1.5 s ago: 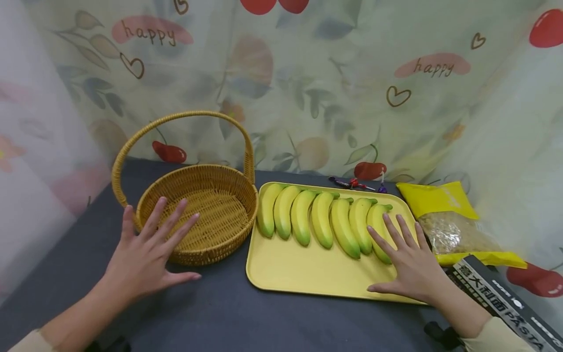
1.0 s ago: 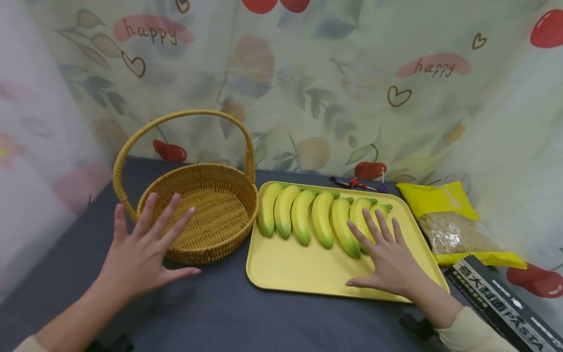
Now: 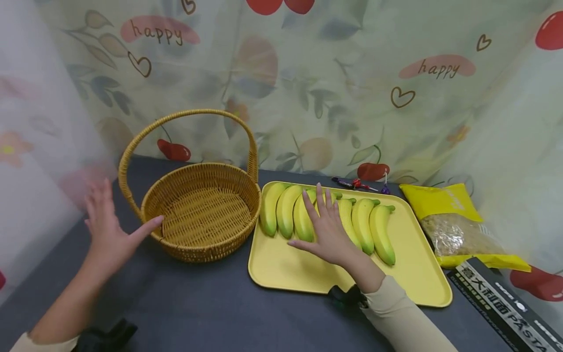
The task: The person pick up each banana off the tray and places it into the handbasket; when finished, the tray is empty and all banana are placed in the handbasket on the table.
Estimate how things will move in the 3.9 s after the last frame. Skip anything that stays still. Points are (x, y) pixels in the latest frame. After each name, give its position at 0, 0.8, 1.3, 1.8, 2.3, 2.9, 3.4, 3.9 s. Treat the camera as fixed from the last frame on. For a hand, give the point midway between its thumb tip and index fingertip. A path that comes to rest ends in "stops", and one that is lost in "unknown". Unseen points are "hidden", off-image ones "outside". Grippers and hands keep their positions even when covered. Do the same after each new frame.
yellow banana: (269, 207) (269, 207) (269, 207) (269, 207) (269, 203) (269, 202) (268, 202) (276, 195)
left hand: (138, 195) (161, 204) (164, 214) stops
right hand: (297, 216) (273, 201) (270, 194) (269, 196) (270, 202) (271, 203) (270, 204) (277, 200)

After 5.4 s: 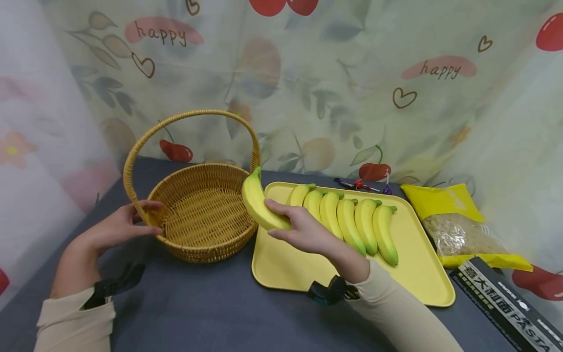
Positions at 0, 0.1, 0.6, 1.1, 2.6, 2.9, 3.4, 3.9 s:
yellow banana: (254, 202) (248, 201) (217, 199) (191, 204) (171, 222) stops
right hand: (267, 213) (260, 213) (227, 206) (200, 207) (179, 224) (187, 224) (187, 225) (191, 218)

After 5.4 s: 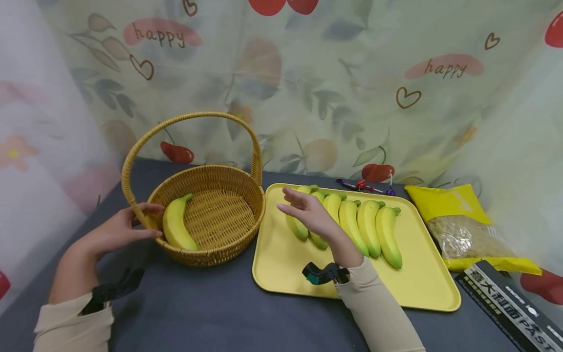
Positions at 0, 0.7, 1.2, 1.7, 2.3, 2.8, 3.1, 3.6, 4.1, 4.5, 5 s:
yellow banana: (295, 214) (295, 214) (291, 209) (288, 204) (281, 205) (279, 203) (281, 200) (288, 191) (280, 204) (262, 208) (226, 205)
right hand: (281, 196) (295, 194) (289, 204) (289, 208) (284, 210) (283, 209) (284, 204) (291, 201) (290, 216) (275, 221) (238, 212)

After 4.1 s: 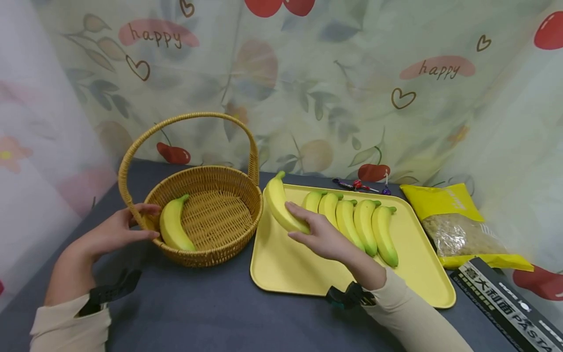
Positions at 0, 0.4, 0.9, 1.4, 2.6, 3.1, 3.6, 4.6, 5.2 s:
yellow banana: (277, 204) (260, 209) (224, 206) (204, 209) (192, 216) (189, 220) stops
right hand: (287, 216) (272, 221) (236, 213) (213, 211) (198, 214) (197, 216) (199, 222) (210, 202) (242, 198)

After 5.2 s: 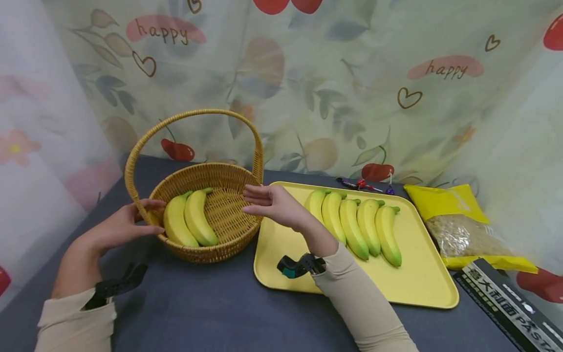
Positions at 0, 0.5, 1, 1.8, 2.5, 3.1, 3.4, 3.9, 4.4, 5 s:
yellow banana: (313, 210) (313, 210) (313, 210) (306, 213) (294, 209) (291, 211) (293, 205) (291, 202) (282, 209) (236, 205)
right hand: (247, 196) (283, 199) (307, 196) (305, 207) (295, 213) (295, 215) (297, 211) (298, 209) (292, 216) (246, 208)

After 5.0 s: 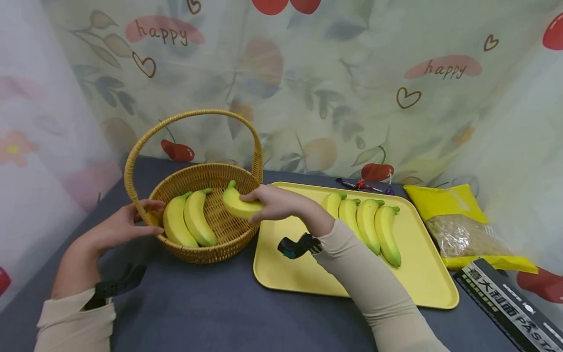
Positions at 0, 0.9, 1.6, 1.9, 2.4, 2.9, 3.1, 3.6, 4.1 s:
yellow banana: (235, 204) (216, 208) (212, 214) stops
right hand: (245, 209) (228, 207) (225, 212) (225, 210) (222, 198) (247, 199) (264, 199) (306, 194) (327, 195)

